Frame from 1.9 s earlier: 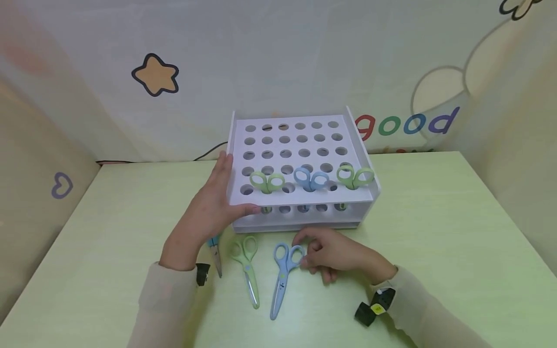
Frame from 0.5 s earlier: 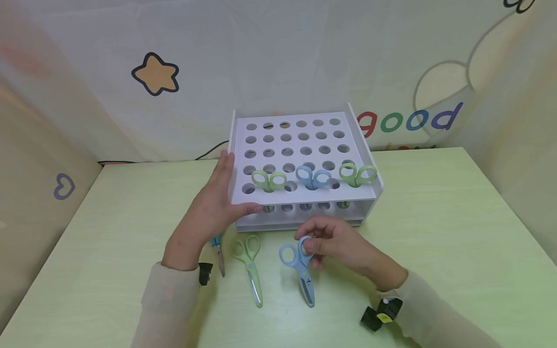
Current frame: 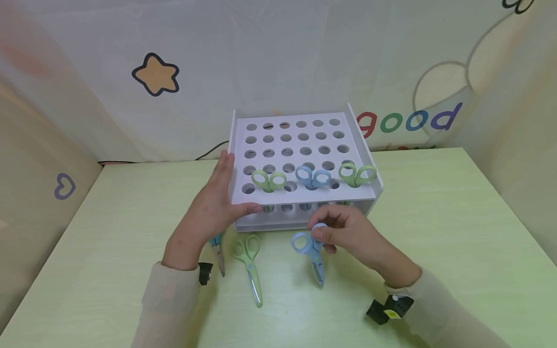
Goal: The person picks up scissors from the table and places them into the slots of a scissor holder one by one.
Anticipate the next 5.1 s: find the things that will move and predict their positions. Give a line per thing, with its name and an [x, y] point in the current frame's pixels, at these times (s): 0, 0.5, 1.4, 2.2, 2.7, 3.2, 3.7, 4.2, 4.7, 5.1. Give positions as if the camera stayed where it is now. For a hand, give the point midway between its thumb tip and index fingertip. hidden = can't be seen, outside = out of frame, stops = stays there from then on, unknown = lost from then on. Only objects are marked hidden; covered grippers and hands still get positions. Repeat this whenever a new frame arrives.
light blue scissors: [314, 252] [321, 234] [388, 146] [370, 144] [363, 149] [353, 162] stops
right hand: [311, 228] [322, 214] [408, 129] [381, 130] [369, 139] [353, 157] stops

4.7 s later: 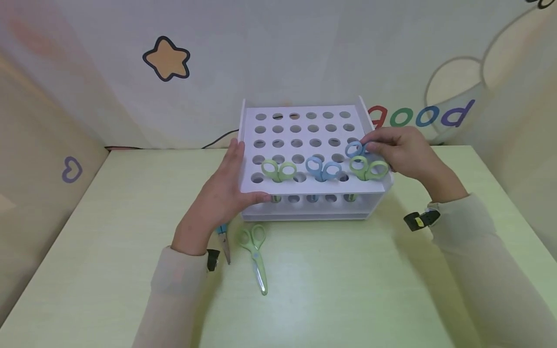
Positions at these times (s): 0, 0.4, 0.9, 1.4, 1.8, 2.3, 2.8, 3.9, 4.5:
right hand: [362, 148] [362, 149] [363, 149] [363, 149] [371, 135] [373, 144] [349, 178] [365, 163] [364, 167]

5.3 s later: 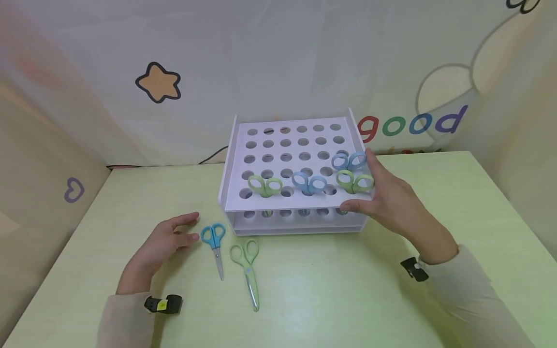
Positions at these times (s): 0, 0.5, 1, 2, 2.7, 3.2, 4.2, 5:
teal-handled scissors: [216, 247] [215, 247] [219, 252] [208, 242] [190, 220] [202, 182] [293, 137] [305, 165]
left hand: [208, 221] [217, 230] [220, 235] [207, 224] [186, 206] [190, 171] [283, 132] [297, 160]

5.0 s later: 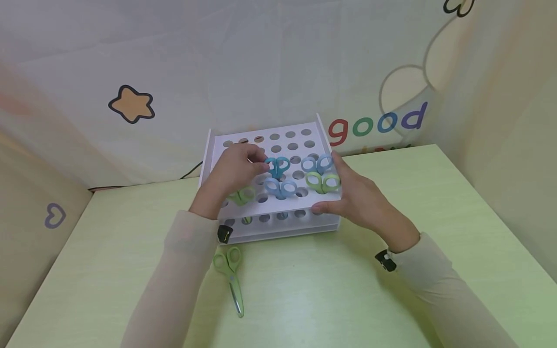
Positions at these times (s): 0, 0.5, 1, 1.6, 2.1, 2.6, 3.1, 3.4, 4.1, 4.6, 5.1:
light green scissors: [232, 277] [232, 277] [232, 277] [232, 277] [232, 277] [232, 277] [231, 277] [232, 278] [236, 280] [241, 275] [237, 265]
left hand: [270, 166] [268, 168] [270, 172] [226, 175] [209, 223] [223, 248] [226, 253] [227, 254] [230, 257] [234, 253] [228, 242]

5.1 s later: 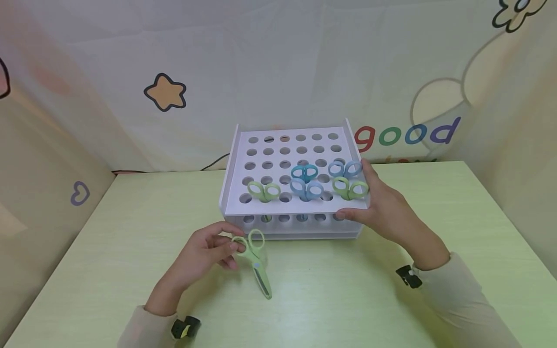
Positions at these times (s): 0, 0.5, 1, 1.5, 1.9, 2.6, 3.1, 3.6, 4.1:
light green scissors: [256, 262] [239, 247] [223, 227] [220, 196] [223, 180] [238, 167] [257, 159] [262, 156] [268, 170]
left hand: [247, 237] [233, 227] [219, 210] [215, 181] [215, 166] [232, 156] [249, 149] [254, 143] [263, 161]

